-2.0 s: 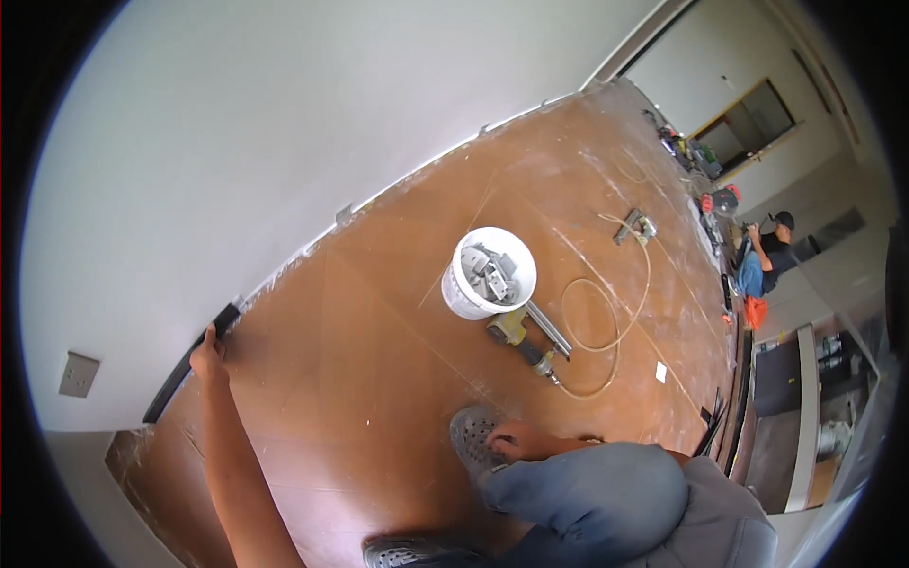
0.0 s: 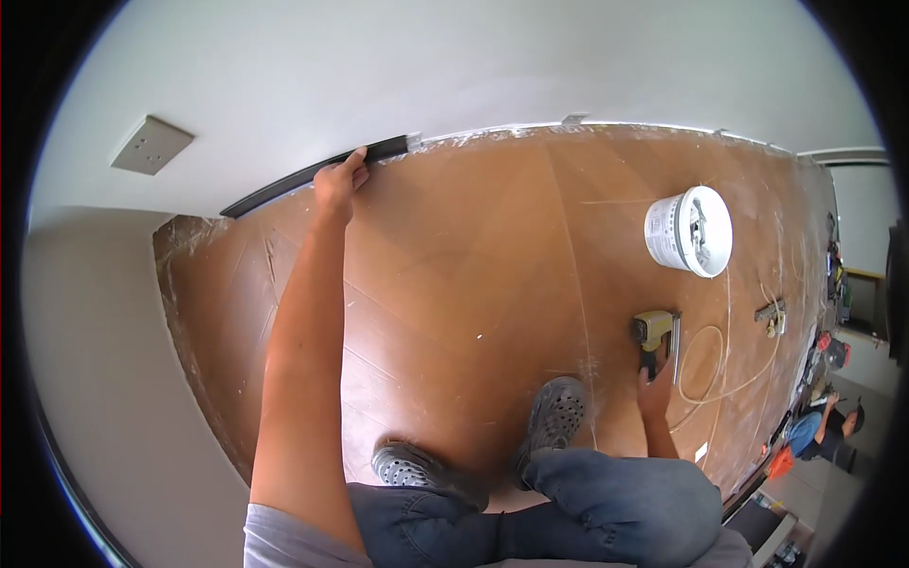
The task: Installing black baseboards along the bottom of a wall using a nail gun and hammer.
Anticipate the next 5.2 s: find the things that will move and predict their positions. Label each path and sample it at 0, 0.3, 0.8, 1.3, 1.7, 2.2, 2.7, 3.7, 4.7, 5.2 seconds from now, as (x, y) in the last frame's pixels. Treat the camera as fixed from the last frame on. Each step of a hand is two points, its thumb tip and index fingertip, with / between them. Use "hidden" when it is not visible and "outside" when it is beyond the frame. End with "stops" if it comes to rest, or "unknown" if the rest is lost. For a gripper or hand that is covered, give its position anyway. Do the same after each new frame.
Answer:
yellow pneumatic nail gun: (658, 342) (659, 339) (509, 242) (432, 194) (428, 195) (428, 196) (422, 197) (413, 194) (409, 204) (415, 216)
thin translucent air hose: (704, 372) (705, 371) (709, 327) (615, 272) (614, 275) (613, 274) (607, 280) (627, 294) (633, 296) (627, 306)
right hand: (647, 365)/(672, 350) (642, 359)/(670, 335) (492, 276)/(511, 225) (419, 232)/(435, 183) (416, 231)/(432, 183) (417, 228)/(434, 187) (407, 229)/(426, 187) (392, 229)/(422, 186) (390, 236)/(416, 195) (396, 250)/(419, 205)

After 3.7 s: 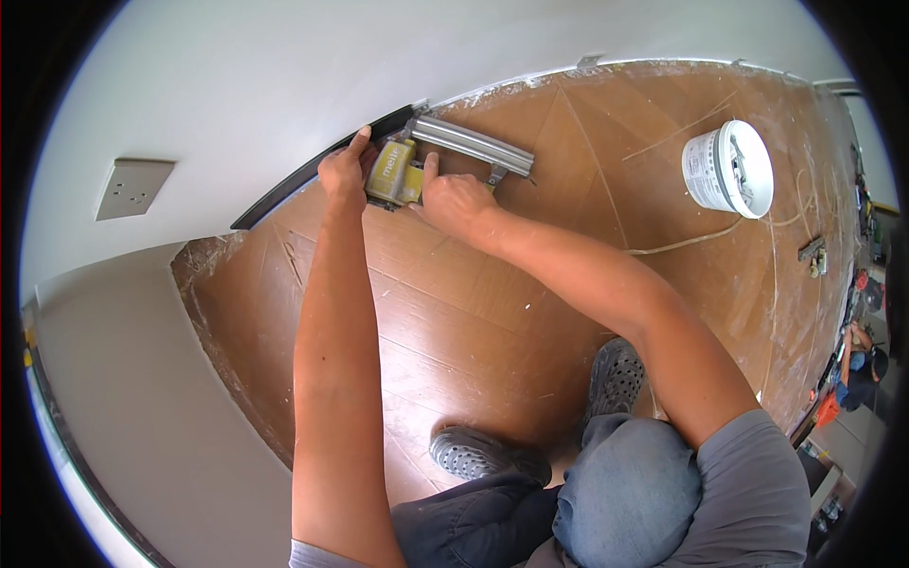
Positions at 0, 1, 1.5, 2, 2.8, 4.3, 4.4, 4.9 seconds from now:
black baseboard piece: (315, 165) (317, 165) (317, 166) (323, 160) (309, 180) (310, 208) stops
yellow pneumatic nail gun: (430, 166) (428, 177) (438, 189) (509, 204) (631, 195) (434, 167) stops
thin translucent air hose: (679, 246) (685, 247) (681, 259) (696, 270) hidden (674, 302) stops
left hand: (368, 129)/(367, 144) (367, 128)/(366, 144) (368, 130)/(366, 144) (350, 152)/(333, 144) (325, 176)/(324, 169) (359, 200)/(364, 188) stops
right hand: (415, 206)/(439, 155) (415, 214)/(434, 166) (423, 228)/(440, 176) (499, 241)/(517, 186) (626, 221)/(620, 210) (442, 166)/(430, 158) stops

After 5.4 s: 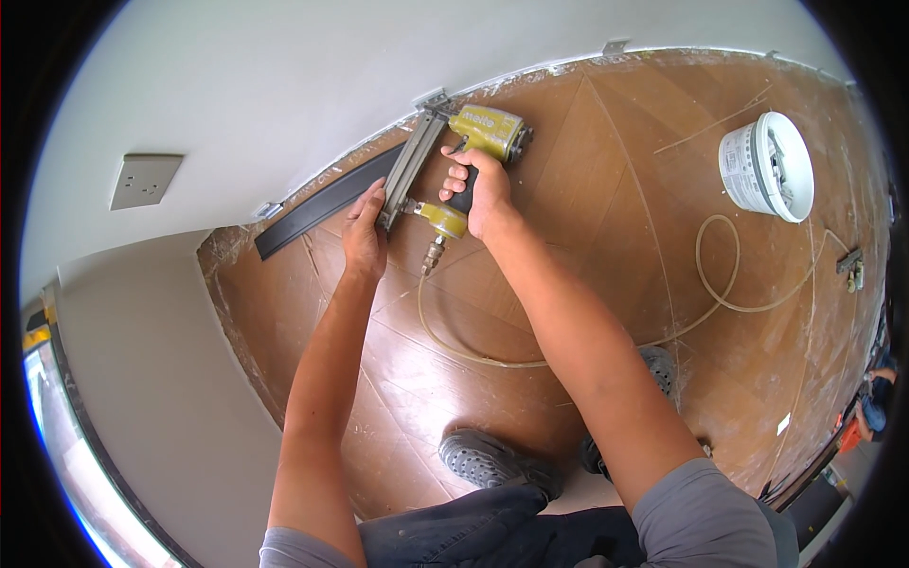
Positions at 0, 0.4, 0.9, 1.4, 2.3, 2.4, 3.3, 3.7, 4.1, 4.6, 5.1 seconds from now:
black baseboard piece: (330, 199) (330, 199) (330, 199) (330, 199) (330, 199) (330, 199) (330, 199) (318, 211) (326, 197) (337, 217) (338, 229)
yellow pneumatic nail gun: (453, 160) (453, 161) (454, 163) (453, 161) (455, 163) (457, 166) (752, 250) (750, 375) (719, 341) stops
thin translucent air hose: (703, 315) (703, 314) (711, 312) (713, 314) (712, 316) (712, 317) (749, 448) (839, 323) (830, 333) (818, 345) (818, 345)
left hand: (378, 192)/(384, 181) (378, 193)/(384, 181) (380, 191)/(386, 180) (382, 189)/(388, 178) (384, 187)/(390, 177) (386, 186)/(393, 176) (427, 106)/(415, 122) (419, 125)/(404, 135) (356, 200)/(340, 178) (374, 206)/(355, 181) (382, 210)/(367, 185)
right hand: (460, 156)/(448, 152) (460, 156)/(450, 154) (462, 155)/(453, 152) (460, 153)/(451, 150) (463, 154)/(453, 149) (468, 157)/(459, 152) (759, 277)/(743, 248) (737, 407)/(765, 351) (696, 359)/(732, 332) (686, 449)/(704, 433) (669, 468)/(684, 452)

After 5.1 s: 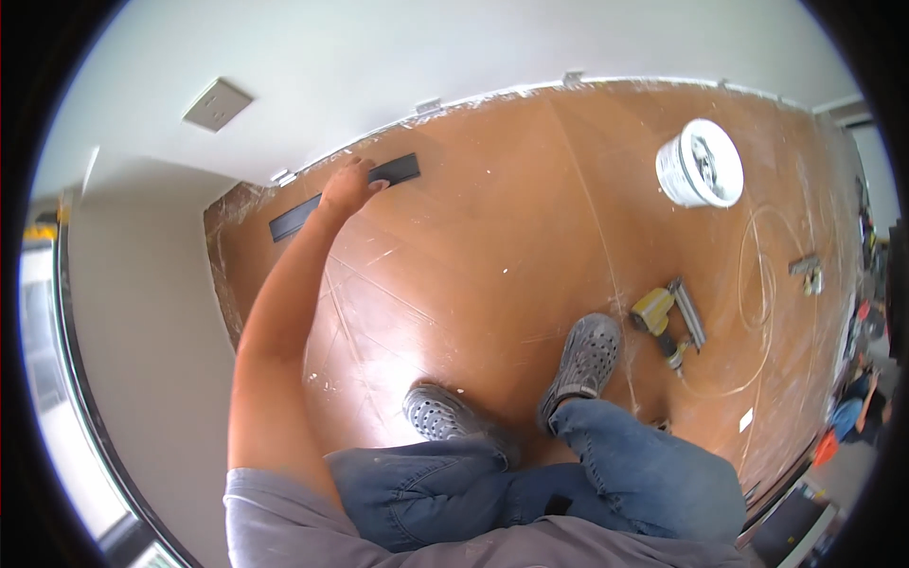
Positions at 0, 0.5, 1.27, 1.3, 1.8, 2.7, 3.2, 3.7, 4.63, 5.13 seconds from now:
black baseboard piece: (342, 196) (341, 196) (341, 196) (341, 196) (341, 196) (341, 196) (341, 196) (346, 193) (381, 221) (368, 241)
claw hammer with wooden handle: (660, 425) (669, 333) (513, 232) (505, 232) (423, 194) (386, 153) (481, 218) (536, 225) stops
left hand: (380, 185)/(371, 165) (158, 421)/(134, 397) (291, 358)/(285, 334) (293, 359)/(286, 336) (292, 240)/(283, 220) (319, 255)/(313, 239) (319, 256)/(313, 238) (329, 214)/(319, 197) (378, 238)/(381, 225) (384, 256)/(385, 233)
right hand: (628, 450)/(642, 435) (676, 363)/(681, 336) (507, 235)/(514, 240) (500, 226)/(509, 233) (438, 160)/(436, 171) (422, 134)/(406, 142) (468, 204)/(474, 215) (607, 204)/(619, 206) (746, 155)/(749, 151) (530, 174)/(523, 159)

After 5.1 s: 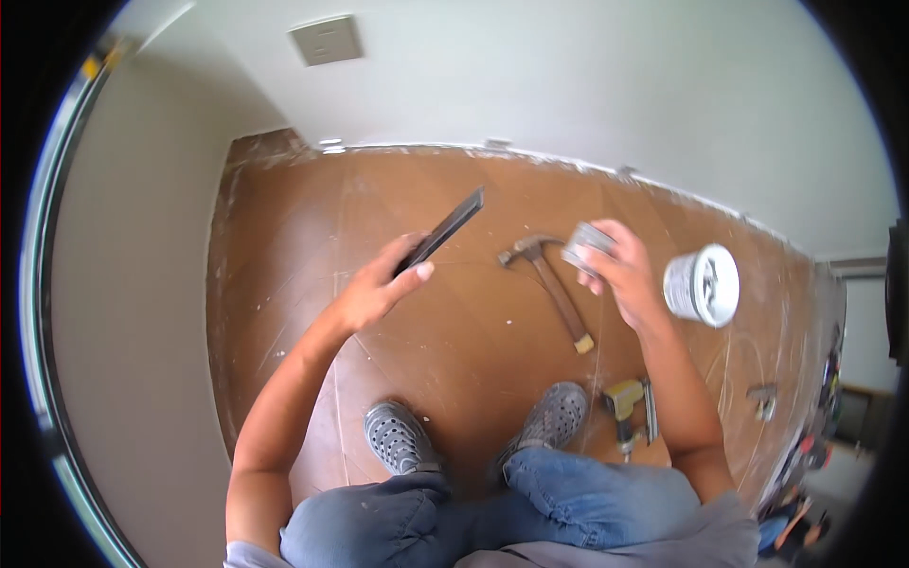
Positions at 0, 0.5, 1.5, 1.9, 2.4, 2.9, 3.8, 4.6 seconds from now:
black baseboard piece: (423, 248) (434, 293) (443, 301) (460, 317) (299, 338) (211, 337) (202, 282) (201, 275)
yellow pneumatic nail gun: (629, 409) (629, 409) (629, 409) (629, 409) (633, 403) (636, 394) (373, 243) (254, 218)
small metal baseboard clip: (587, 247) (534, 275) (533, 304) (534, 296) (330, 257) (208, 269) (206, 202) (209, 196)
thin translucent air hose: (709, 402) (709, 402) (709, 402) (709, 402) hidden hidden hidden (259, 319)
left hand: (430, 269)/(428, 246) (449, 319)/(426, 250) (445, 323)/(429, 269) (444, 338)/(437, 306) (295, 339)/(290, 330) (215, 332)/(211, 323) (230, 313)/(223, 302) (201, 277)/(210, 286)
right hand: (587, 249)/(582, 233) (546, 285)/(539, 258) (517, 308)/(523, 284) (511, 308)/(516, 289) (626, 402)/(628, 397) (642, 410)/(645, 404) (361, 260)/(375, 259) (249, 216)/(247, 216)

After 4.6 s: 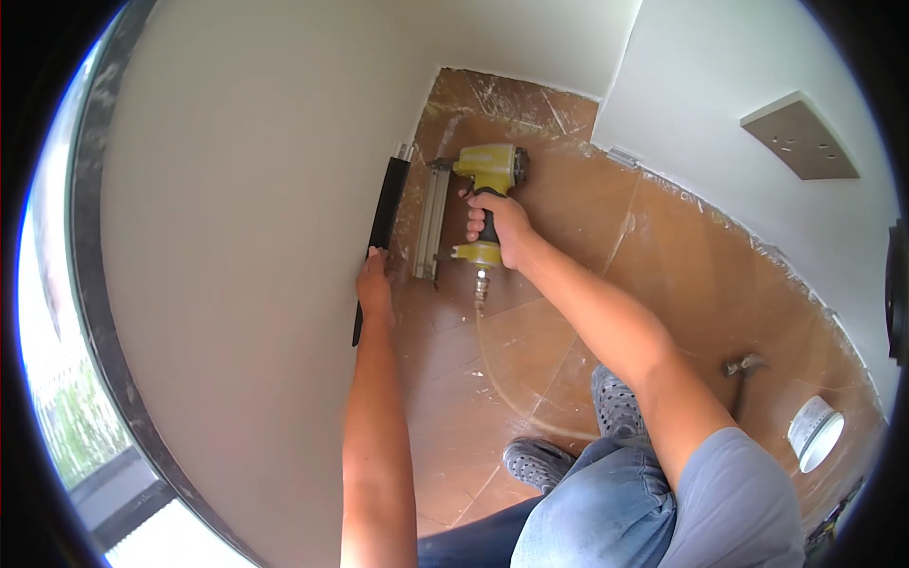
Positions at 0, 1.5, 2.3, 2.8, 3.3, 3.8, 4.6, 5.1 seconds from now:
yellow pneumatic nail gun: (473, 199) (468, 183) (447, 182) (448, 179) (449, 179) (449, 178) (451, 167) (470, 173)
thin translucent air hose: (504, 398) (532, 346) (511, 355) (514, 346) (517, 344) (519, 341) (545, 303) (551, 305)
right hand: (472, 200)/(465, 196) (474, 187)/(459, 179) (456, 177)/(442, 176) (456, 174)/(442, 174) (458, 175)/(445, 174) (456, 174)/(448, 171) (451, 165)/(454, 169) (470, 174)/(464, 172)

